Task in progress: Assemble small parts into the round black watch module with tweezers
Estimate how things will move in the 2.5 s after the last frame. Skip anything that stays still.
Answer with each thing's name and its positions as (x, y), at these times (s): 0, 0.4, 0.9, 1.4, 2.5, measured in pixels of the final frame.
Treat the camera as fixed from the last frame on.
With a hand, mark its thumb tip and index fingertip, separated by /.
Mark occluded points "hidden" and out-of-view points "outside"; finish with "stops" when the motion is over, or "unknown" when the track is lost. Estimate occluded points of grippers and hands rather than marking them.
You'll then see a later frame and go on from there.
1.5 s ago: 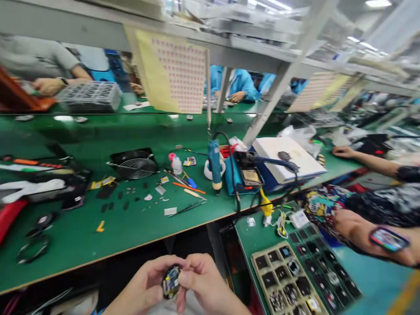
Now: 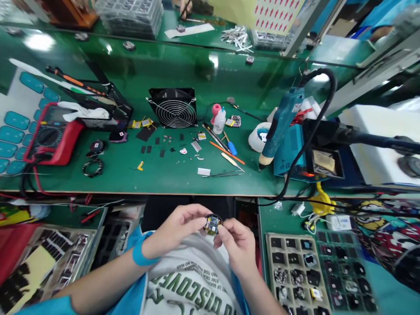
round black watch module: (213, 224) (214, 224) (205, 221) (192, 205) (201, 210)
black tweezers: (224, 174) (224, 174) (224, 174) (216, 175) (233, 171)
left hand: (209, 224)/(212, 218) (209, 224)/(207, 225) (204, 218)/(203, 216) (189, 203)/(193, 197) (200, 216)/(201, 204)
right hand: (217, 230)/(218, 239) (217, 230)/(217, 237) (211, 223)/(212, 233) (222, 179)/(221, 176) (204, 215)/(207, 219)

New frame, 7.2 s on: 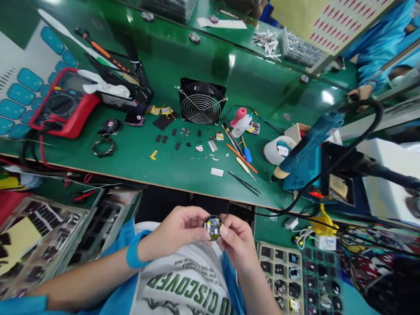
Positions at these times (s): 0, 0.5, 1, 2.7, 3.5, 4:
round black watch module: (213, 227) (215, 224) (202, 213) (204, 208) (214, 224) (214, 224)
left hand: (212, 238)/(214, 228) (213, 227)/(214, 220) (202, 215)/(203, 211) (203, 211)/(205, 197) (210, 228)/(214, 211) (210, 227)/(214, 212)
right hand: (221, 230)/(223, 240) (219, 227)/(223, 238) (209, 219)/(209, 225) (219, 223)/(222, 222) (223, 227)/(224, 236) (222, 227)/(223, 235)

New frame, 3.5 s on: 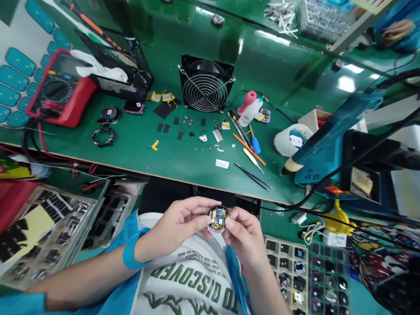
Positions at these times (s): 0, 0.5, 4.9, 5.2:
left hand: (213, 222)/(218, 204) (214, 220)/(218, 205) (191, 173)/(180, 179) (189, 180)/(179, 184)

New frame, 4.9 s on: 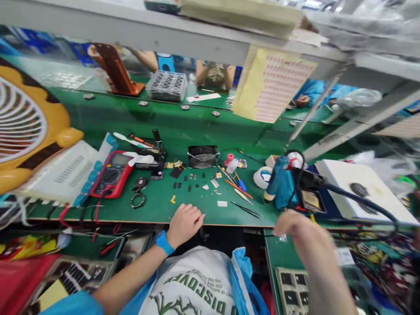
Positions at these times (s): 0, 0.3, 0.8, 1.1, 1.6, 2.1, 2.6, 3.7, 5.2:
black watch bezel ring: (138, 200) (138, 200) (138, 200) (137, 203) (149, 209) (159, 207) stops
left hand: (204, 214)/(196, 221) (204, 221)/(196, 225) (160, 210)/(158, 214) (142, 210)/(138, 196) (152, 216)/(151, 203) (166, 209)/(166, 202) (170, 202)/(170, 205) (145, 188)/(149, 178) (152, 212)/(156, 206)

